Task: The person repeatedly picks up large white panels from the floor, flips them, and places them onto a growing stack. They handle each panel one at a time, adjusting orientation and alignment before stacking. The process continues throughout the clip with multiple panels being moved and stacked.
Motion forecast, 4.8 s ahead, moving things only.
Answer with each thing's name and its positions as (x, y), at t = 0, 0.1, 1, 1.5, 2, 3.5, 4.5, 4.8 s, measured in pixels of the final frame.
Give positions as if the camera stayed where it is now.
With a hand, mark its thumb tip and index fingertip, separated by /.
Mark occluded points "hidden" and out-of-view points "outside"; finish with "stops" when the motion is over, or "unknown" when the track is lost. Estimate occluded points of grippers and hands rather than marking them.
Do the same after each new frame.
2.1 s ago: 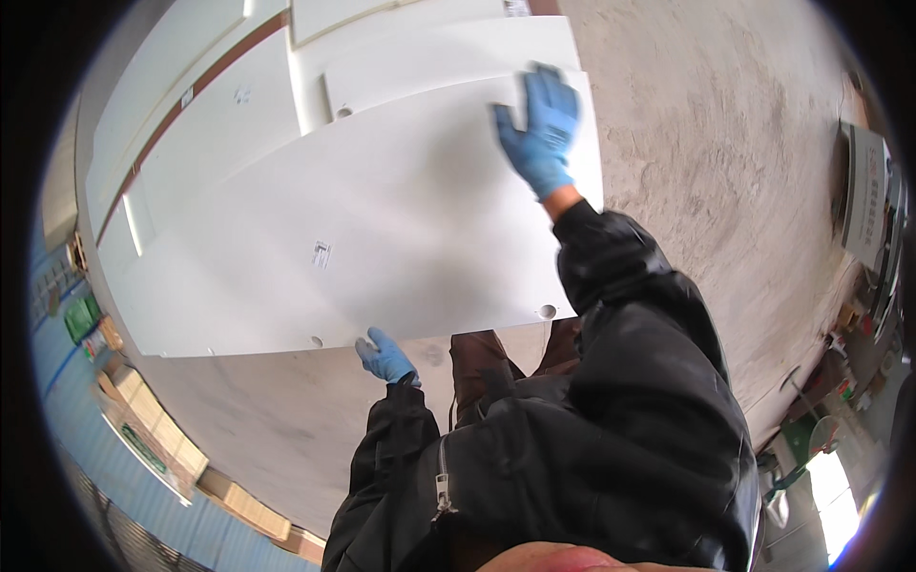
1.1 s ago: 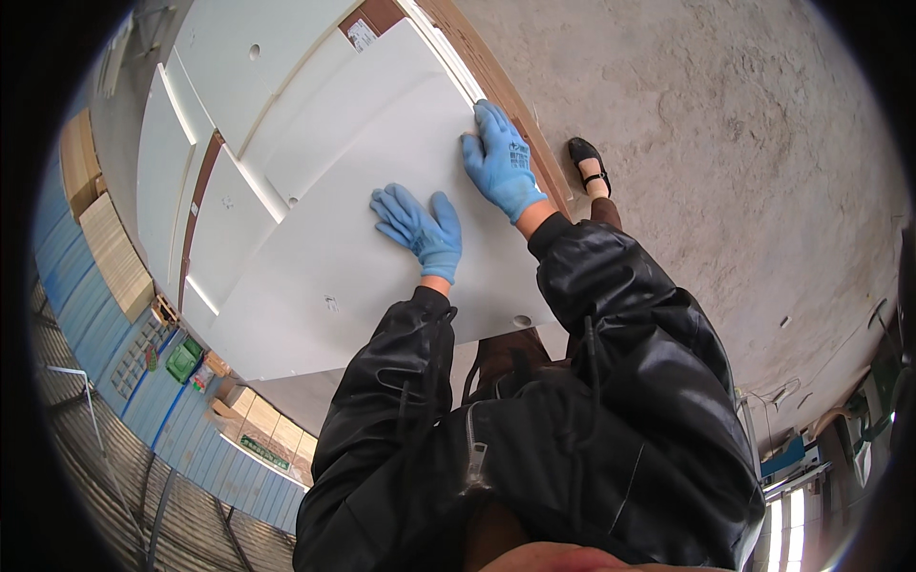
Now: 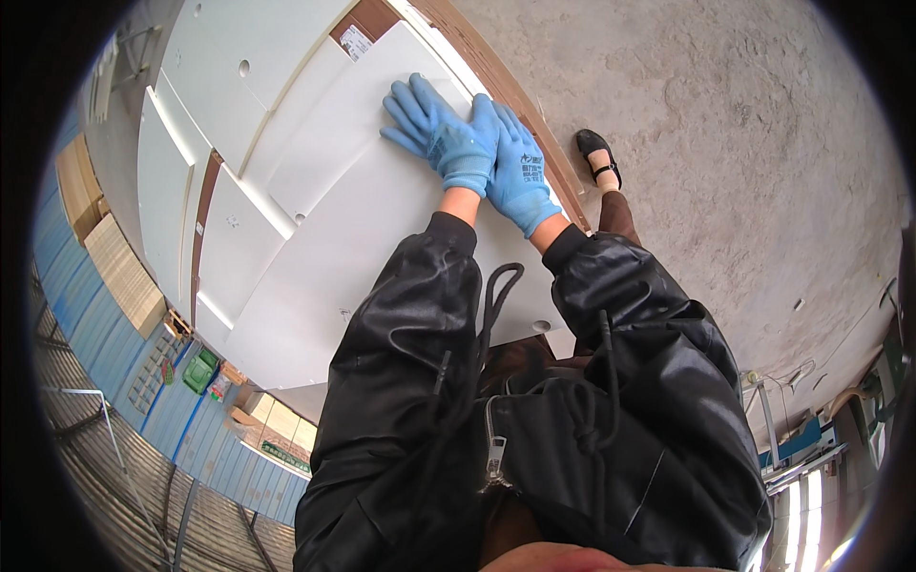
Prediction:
long white panel with hinge holes: (351, 272) (350, 273) (332, 278) (321, 269) (313, 259) (342, 264) stops
right hand: (467, 151)/(487, 106) (467, 151)/(486, 106) (478, 149)/(486, 118) (534, 223)/(542, 200) (533, 224)/(541, 199) (587, 307)/(597, 289) stops

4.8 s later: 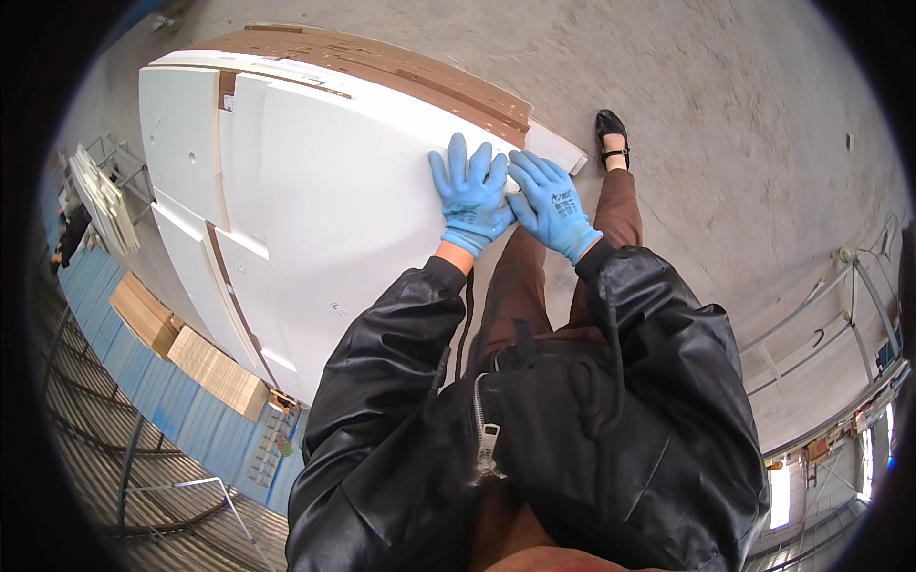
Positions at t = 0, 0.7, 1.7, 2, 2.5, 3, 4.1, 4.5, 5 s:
left hand: (514, 187)/(506, 159) (511, 189)/(507, 160) (507, 197)/(477, 160) (471, 236)/(419, 235) (476, 342)/(464, 354) (520, 356)/(524, 358) (398, 369)/(407, 361) (381, 397)/(386, 391) (370, 390)/(375, 383)
right hand: (515, 197)/(511, 166) (513, 192)/(515, 164) (556, 203)/(564, 177) (551, 186)/(538, 158) (442, 267)/(404, 268) (408, 319)/(381, 330) (407, 337)/(379, 337) (382, 376)/(363, 378) (364, 390)/(349, 389)

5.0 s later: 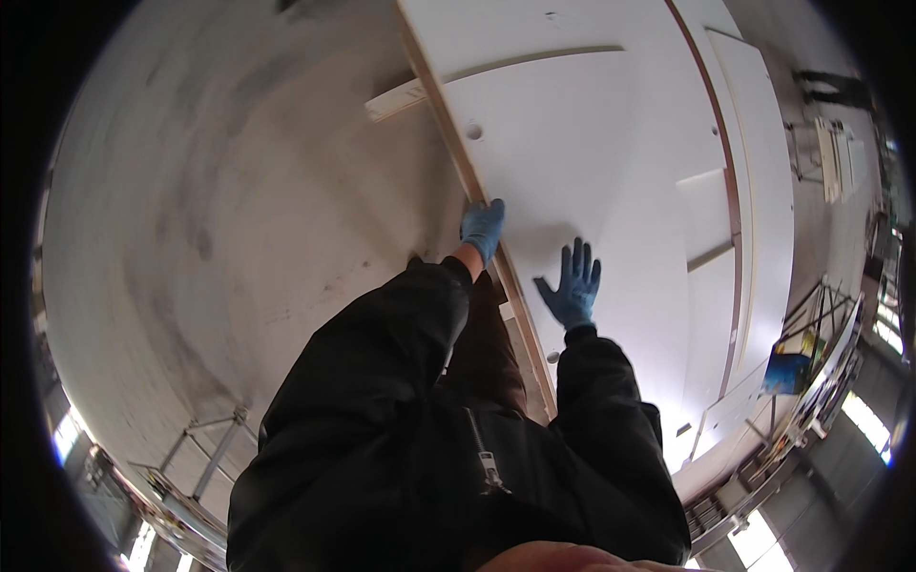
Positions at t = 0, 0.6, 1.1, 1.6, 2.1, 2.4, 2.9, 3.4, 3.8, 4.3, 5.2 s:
long white panel with hinge holes: (601, 265) (574, 263) (576, 270) (583, 271) (594, 267) (600, 260) (616, 255) (629, 247) (633, 253) (617, 267) (589, 317)
left hand: (498, 203)/(493, 209) (479, 208)/(483, 216) (490, 201)/(493, 214) (489, 210)/(491, 224) (473, 152)/(475, 170) (476, 149)/(473, 173) (437, 116)/(426, 110) (391, 143)/(383, 145) (474, 174)/(467, 178) (523, 264)/(518, 265) (522, 312)/(523, 322)
right hand: (544, 276)/(572, 244) (634, 143)/(659, 141) (637, 146)/(658, 143) (639, 145)/(659, 143) (641, 144)/(660, 143) (643, 144)/(659, 143) (647, 143)/(662, 143) (651, 148)/(672, 146) (651, 146)/(668, 145) (647, 142)/(659, 142) (666, 206)/(673, 213)

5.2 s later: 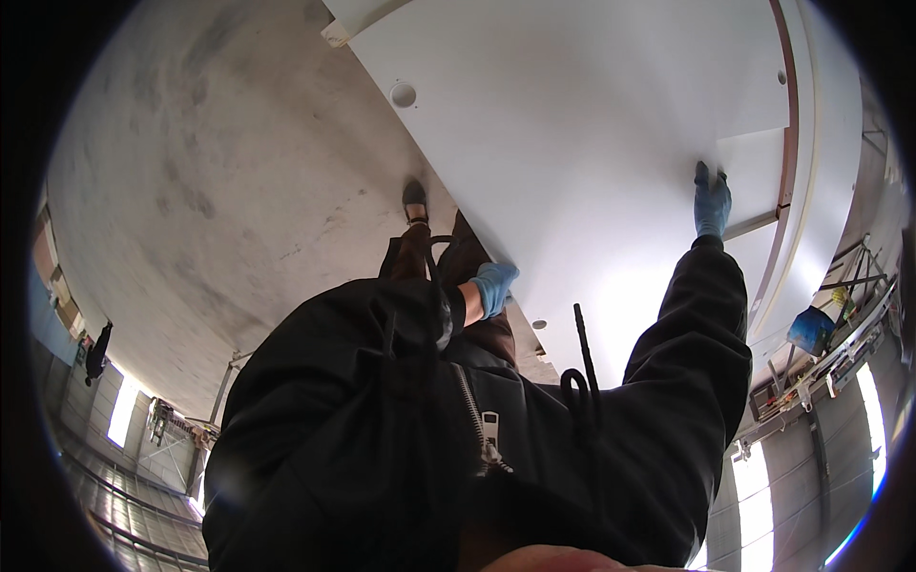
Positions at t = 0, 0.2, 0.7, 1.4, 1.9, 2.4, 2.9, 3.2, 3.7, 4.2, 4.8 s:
long white panel with hinge holes: (608, 236) (606, 235) (605, 234) (599, 221) (614, 219) (604, 203) (594, 205) (606, 198) (609, 206) (633, 384) (633, 384)
left hand: (514, 265)/(517, 272) (511, 264)/(514, 272) (505, 269)/(513, 271) (483, 210)/(486, 207) (366, 67)/(382, 74) (366, 48)/(379, 58) (379, 47)/(386, 62) (382, 49)/(382, 65) (389, 27)/(374, 29) (399, 114)/(380, 61) (468, 342)/(475, 324)
right hand: (700, 163)/(710, 168) (699, 163)/(708, 171) (695, 164)/(706, 176) (693, 163)/(702, 175) (683, 160)/(695, 173) (690, 160)/(706, 172) (562, 118)/(620, 109) (560, 121)/(619, 109) (486, 272)/(523, 267) (416, 334)/(435, 326) (399, 401)/(400, 394)

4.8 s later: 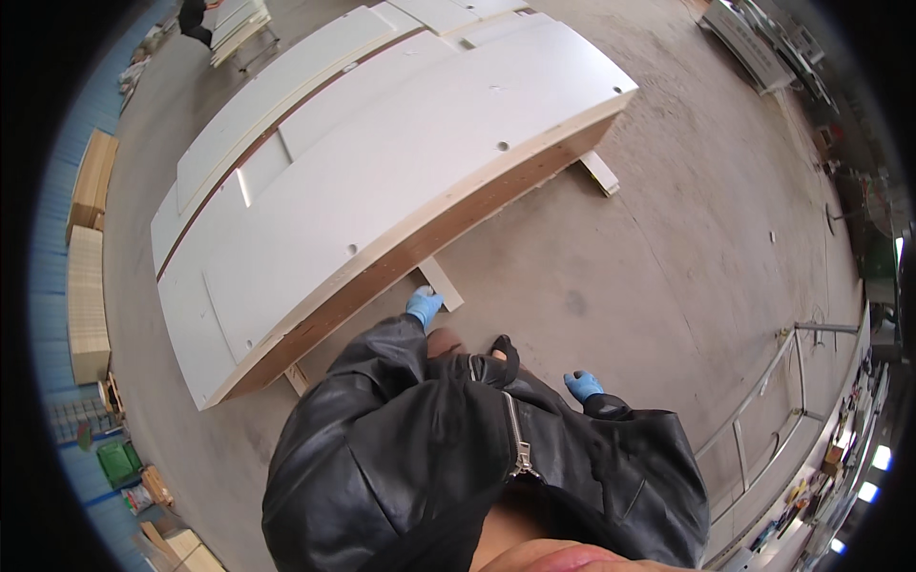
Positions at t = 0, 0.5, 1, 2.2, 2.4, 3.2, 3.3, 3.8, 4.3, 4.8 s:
left hand: (440, 296)/(430, 292) (482, 263)/(478, 264) (642, 146)/(635, 147) (602, 9)/(597, 13) (579, 0)/(574, 3) outside outside outside (378, 14)/(381, 10) (376, 21)/(378, 25)
right hand: (563, 374)/(573, 372) (633, 270)/(635, 270) (692, 296)/(693, 304) (669, 59)/(674, 64) (634, 17)/(640, 21) outside outside outside outside (288, 38)/(288, 40)

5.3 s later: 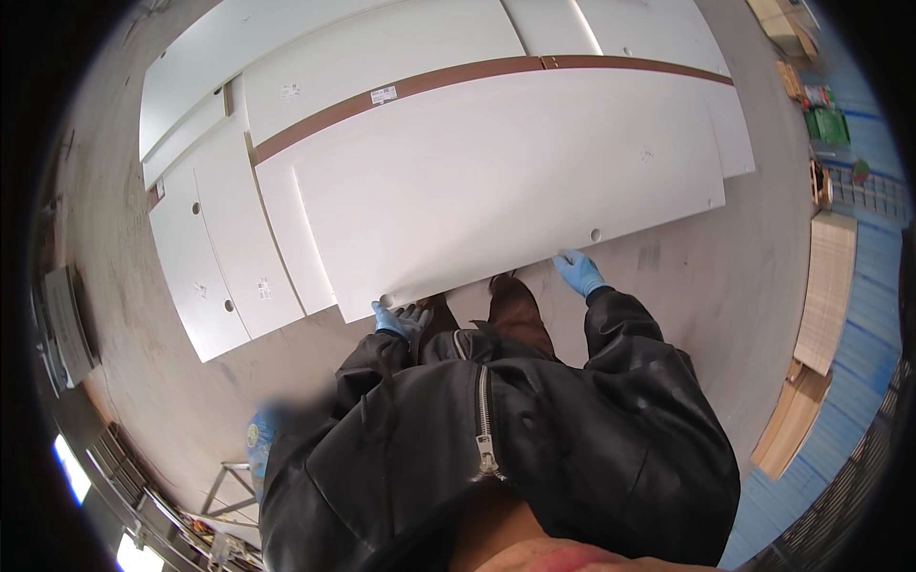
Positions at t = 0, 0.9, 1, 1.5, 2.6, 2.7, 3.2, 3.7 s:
white panel with two hinge holes: (508, 179) (480, 179) (477, 180) (472, 191) (427, 185) (409, 190) (312, 222) (291, 231)
left hand: (371, 298)/(401, 302) (426, 303)/(435, 299) (426, 305)/(435, 300) (428, 304)/(437, 299) (378, 285)/(389, 285) (349, 290)/(364, 289) (269, 320)/(295, 320) (246, 318)/(273, 325)
right hand: (557, 257)/(561, 252) (566, 98)/(573, 95) (563, 98)/(574, 98) (562, 94)/(578, 98) (520, 65)/(544, 72) (491, 61)/(521, 67) (342, 98)/(382, 90) (314, 113)/(352, 104)

